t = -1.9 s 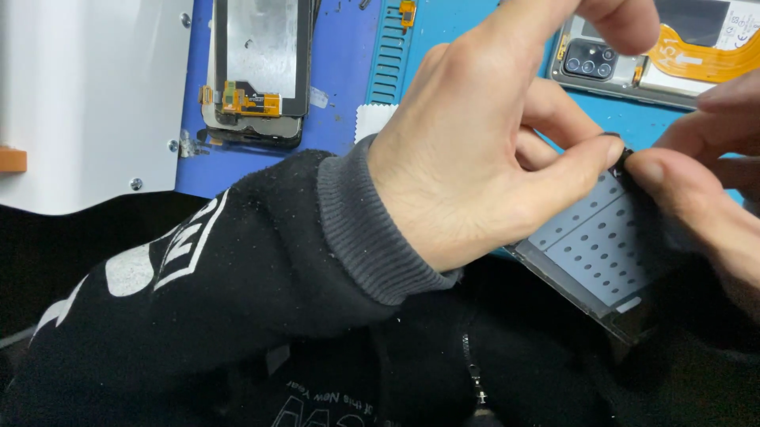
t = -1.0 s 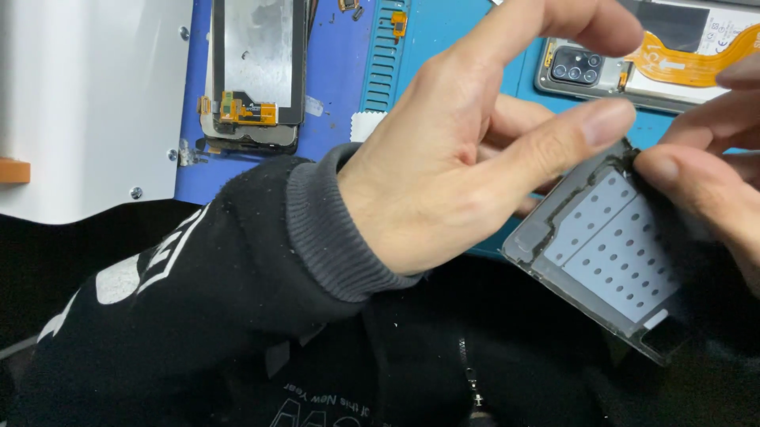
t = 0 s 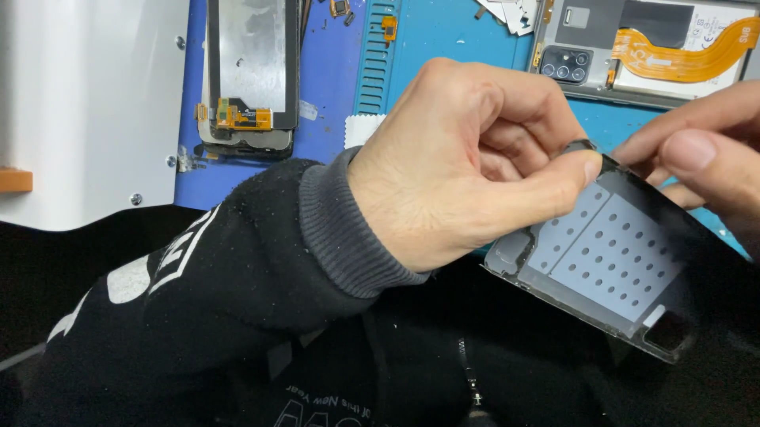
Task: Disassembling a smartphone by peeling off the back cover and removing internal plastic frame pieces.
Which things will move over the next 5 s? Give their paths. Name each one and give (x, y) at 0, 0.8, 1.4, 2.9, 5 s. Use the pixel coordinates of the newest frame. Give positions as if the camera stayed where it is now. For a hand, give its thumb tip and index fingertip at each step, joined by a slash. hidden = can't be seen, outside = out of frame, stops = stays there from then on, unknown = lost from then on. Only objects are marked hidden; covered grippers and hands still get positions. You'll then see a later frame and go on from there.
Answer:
white phone back cover with dark inner side: (620, 249) (613, 245) (619, 255) (625, 250) outside
left hand: (593, 176)/(576, 179) (593, 173)/(569, 179) (604, 184)/(584, 192) (597, 165)/(582, 159) (628, 263)/(695, 238)
right hand: (681, 143)/(642, 146) (669, 172)/(638, 170) (636, 189)/(648, 169) (619, 190)/(629, 161) unknown

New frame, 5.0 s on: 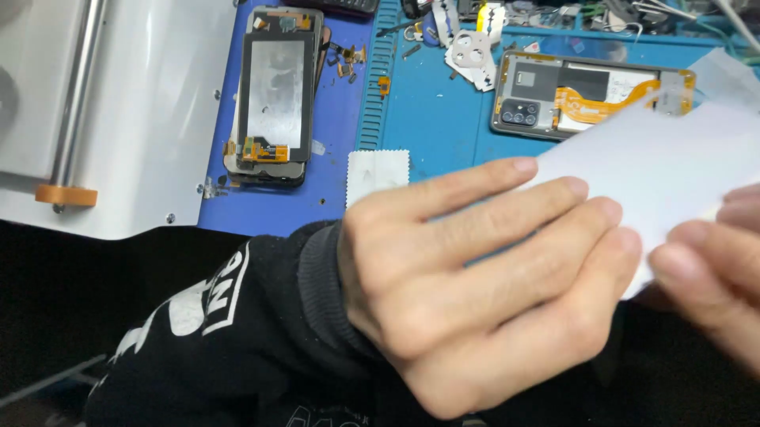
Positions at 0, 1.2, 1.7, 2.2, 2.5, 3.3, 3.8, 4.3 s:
white phone back cover with dark inner side: (635, 178) (654, 169) (652, 161) (634, 162) (608, 168) (608, 163) (596, 208) (621, 226)
left hand: (541, 257)/(580, 236) (491, 274)/(510, 308) (491, 273)/(496, 310) (502, 302)/(509, 303) (501, 281)/(516, 293) (519, 278)/(577, 294) (569, 285)/(606, 295) (579, 140)/(550, 90)

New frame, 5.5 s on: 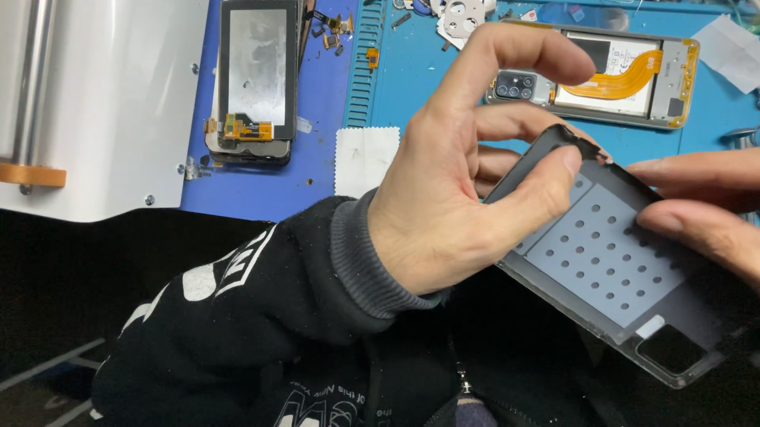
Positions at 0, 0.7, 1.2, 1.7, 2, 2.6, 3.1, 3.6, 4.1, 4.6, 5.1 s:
white phone back cover with dark inner side: (620, 255) (614, 246) (601, 259) (623, 257) (611, 262) (604, 257) (610, 257) (603, 254) (610, 255) (615, 254) (624, 235)
left hand: (566, 163)/(561, 80) (562, 170)/(552, 37) (584, 189)/(582, 53) (603, 200)/(592, 98) (605, 163)/(589, 162) (593, 167)/(578, 165) (580, 128)/(579, 153) (577, 165)/(566, 155) (574, 150)/(569, 144) (577, 148)/(575, 147) (525, 157)/(533, 67)
right hand: (658, 221)/(638, 183) (652, 223)/(630, 177) (631, 188)/(628, 173) (673, 157)/(672, 159) (634, 187)/(642, 175) (615, 186)/(624, 174) (622, 186)/(623, 173) (605, 180)/(604, 164) (621, 166)/(611, 153) (630, 184)/(624, 165) (622, 154)/(611, 140)

